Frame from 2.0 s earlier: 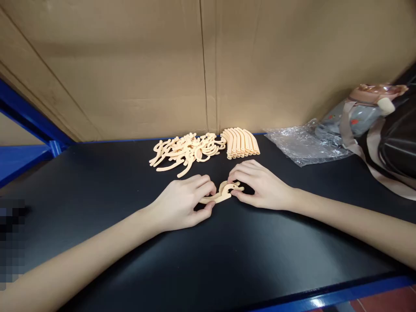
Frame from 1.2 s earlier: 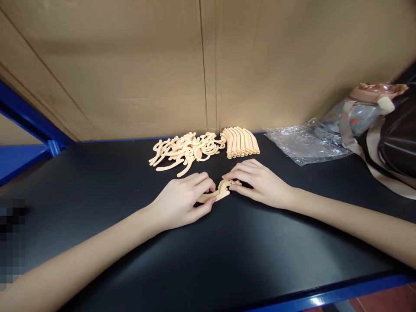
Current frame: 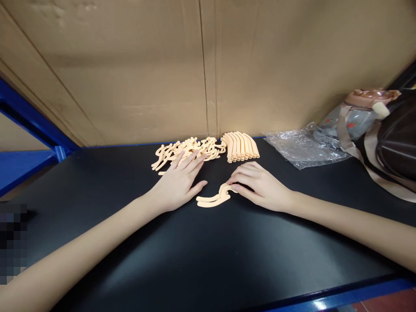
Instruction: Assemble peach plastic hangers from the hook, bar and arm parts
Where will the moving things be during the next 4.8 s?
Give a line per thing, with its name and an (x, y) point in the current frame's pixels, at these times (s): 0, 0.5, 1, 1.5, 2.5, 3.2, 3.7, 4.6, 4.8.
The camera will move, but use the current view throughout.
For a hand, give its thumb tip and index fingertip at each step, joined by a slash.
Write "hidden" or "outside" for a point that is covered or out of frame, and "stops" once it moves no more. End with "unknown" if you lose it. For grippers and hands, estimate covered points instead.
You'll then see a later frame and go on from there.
peach hanger hook: hidden (224, 165) (225, 168) (222, 174) (211, 173) (213, 174) (213, 174) (214, 177) (217, 177)
curved peach hanger bar: hidden hidden hidden hidden hidden (252, 143) (255, 139) (259, 141) (262, 141)
second curved peach hanger bar: hidden hidden hidden hidden hidden (250, 142) (254, 138) (261, 139) (263, 138)
left hand: (207, 181)/(205, 161) (209, 189)/(219, 167) (208, 197)/(226, 184) (209, 187)/(214, 178) (210, 187)/(212, 180) (208, 186)/(209, 186) (207, 186)/(208, 186) (211, 190)/(213, 185) (213, 194)/(216, 179)
right hand: (231, 188)/(227, 188) (241, 166)/(237, 150) (239, 170)/(234, 165) (235, 174)/(237, 174) (236, 177)/(233, 177) (258, 146)/(253, 149) (263, 146)/(261, 149) (269, 147)/(274, 155) (271, 145)/(275, 152)

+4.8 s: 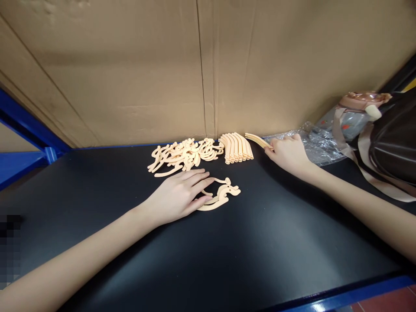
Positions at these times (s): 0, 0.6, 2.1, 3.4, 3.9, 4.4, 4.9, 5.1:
peach hanger arm with notched end: (220, 203) (229, 224) stops
second peach hanger arm with notched end: (216, 198) (224, 218) stops
peach hanger hook: (215, 179) (222, 194) (222, 195) (226, 194) (227, 194) (227, 186) (230, 188) (230, 182)
curved peach hanger bar: (259, 142) (232, 152) (222, 178) stops
second curved peach hanger bar: (261, 140) (232, 148) (223, 175) stops
left hand: (211, 196)/(214, 181) (210, 205)/(223, 192) (203, 182)/(209, 174) (219, 214)/(225, 214) (217, 207)/(223, 213) (219, 203)/(221, 207) (220, 207)/(221, 209) (216, 200)/(221, 195)
right hand: (269, 146)/(273, 153) (249, 158)/(256, 162) (237, 181)/(246, 179) (244, 172)/(246, 177) (243, 201)/(253, 199) (248, 191)/(253, 196) (238, 193)/(229, 185) (239, 186)/(233, 179)

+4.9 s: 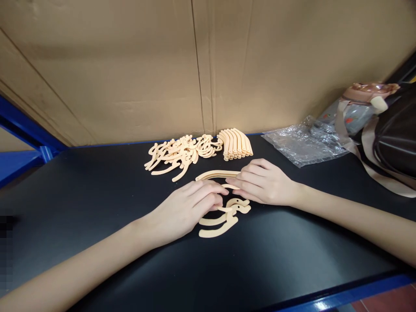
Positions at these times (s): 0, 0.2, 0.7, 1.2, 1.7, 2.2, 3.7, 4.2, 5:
peach hanger hook: (228, 186) (228, 179) (234, 157) (234, 150) (214, 161) (214, 161) (225, 176) (229, 182) (227, 178)
curved peach hanger bar: (220, 175) (220, 175) (221, 176) (214, 174) (188, 191) (194, 204) (181, 205) (191, 199) (190, 206)
left hand: (217, 205)/(219, 207) (214, 198)/(218, 193) (202, 181)/(199, 178) (195, 168)/(195, 170) (191, 165)/(194, 172) (214, 190)/(196, 211) (203, 208)/(192, 219) (210, 209)/(208, 213) (219, 212)/(215, 204)
right hand: (236, 191)/(227, 183) (238, 184)/(231, 176) (246, 167)/(236, 165) (241, 168)/(233, 156) (241, 175)/(233, 175) (234, 177)/(228, 176) (227, 192)/(230, 198) (227, 189)/(229, 189) (225, 198)/(212, 188)

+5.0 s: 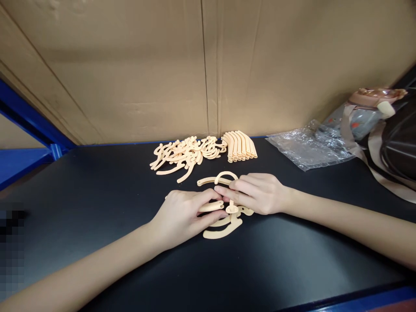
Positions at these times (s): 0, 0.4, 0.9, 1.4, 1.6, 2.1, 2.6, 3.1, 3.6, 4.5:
peach hanger hook: (233, 179) (236, 179) (226, 175) (229, 177) (228, 178) (231, 169) (230, 168) (226, 173) (228, 170) (224, 164)
curved peach hanger bar: (196, 205) (201, 208) (193, 205) (195, 206) (194, 206) (188, 202) (199, 194) (199, 192) (198, 194) (195, 194)
left hand: (224, 212)/(220, 204) (228, 216)/(226, 212) (216, 204)/(213, 208) (219, 207)/(216, 211) (217, 207)/(217, 210) (206, 199)/(203, 209) (215, 199)/(215, 205) (213, 199)/(215, 206) (214, 200)/(215, 206) (213, 197)/(216, 198)
right hand: (230, 199)/(218, 188) (231, 201)/(216, 191) (230, 194)/(219, 182) (224, 220)/(223, 183) (224, 215)/(224, 183) (225, 198)/(228, 181) (228, 190)/(228, 180) (227, 199)/(228, 188) (226, 196)/(226, 186) (227, 188)/(221, 183)

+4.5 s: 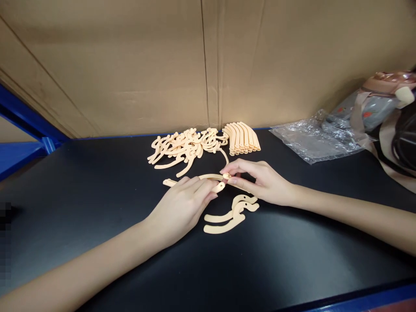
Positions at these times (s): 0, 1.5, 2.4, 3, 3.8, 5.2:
peach hanger hook: (226, 157) (227, 162) (230, 166) (233, 167) (234, 175) (232, 166)
left hand: (214, 193)/(217, 193) (216, 194)/(216, 198) (217, 196)/(217, 202) (220, 199)/(219, 202) (223, 198)/(223, 197) (220, 196)/(222, 188)
right hand: (229, 183)/(222, 178) (234, 192)/(229, 179) (237, 198)/(232, 184) (233, 185)/(221, 169) (236, 198)/(229, 183) (229, 185)/(231, 176)

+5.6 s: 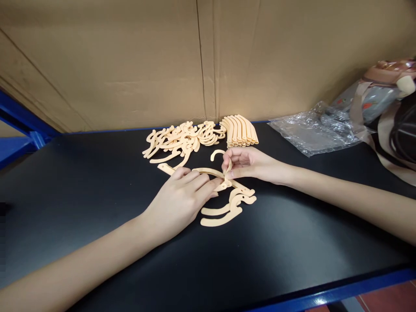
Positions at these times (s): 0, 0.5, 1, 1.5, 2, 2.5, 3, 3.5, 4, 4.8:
peach hanger hook: (229, 159) (231, 164) (231, 165) (230, 162) (229, 158) (229, 159) (213, 145) (192, 140) (190, 146) (197, 150)
curved peach hanger bar: (194, 180) (198, 183) (196, 182) (194, 181) (193, 182) (190, 181) (174, 188) (176, 186) (175, 194) (168, 198)
left hand: (216, 190)/(221, 182) (215, 195)/(225, 194) (213, 193)/(225, 189) (215, 192)/(224, 184) (215, 190)/(222, 180) (213, 189)/(220, 178) (202, 180)/(204, 171) (199, 173)/(194, 163) (195, 160)/(200, 165) (197, 165)/(204, 169)
right hand: (226, 179)/(228, 169) (232, 183)/(234, 171) (231, 183)/(233, 172) (228, 181)/(234, 171) (225, 177)/(232, 170) (222, 179)/(229, 171) (224, 166)/(240, 157) (229, 170)/(229, 172) (223, 172)/(226, 172) (223, 180)/(226, 181)

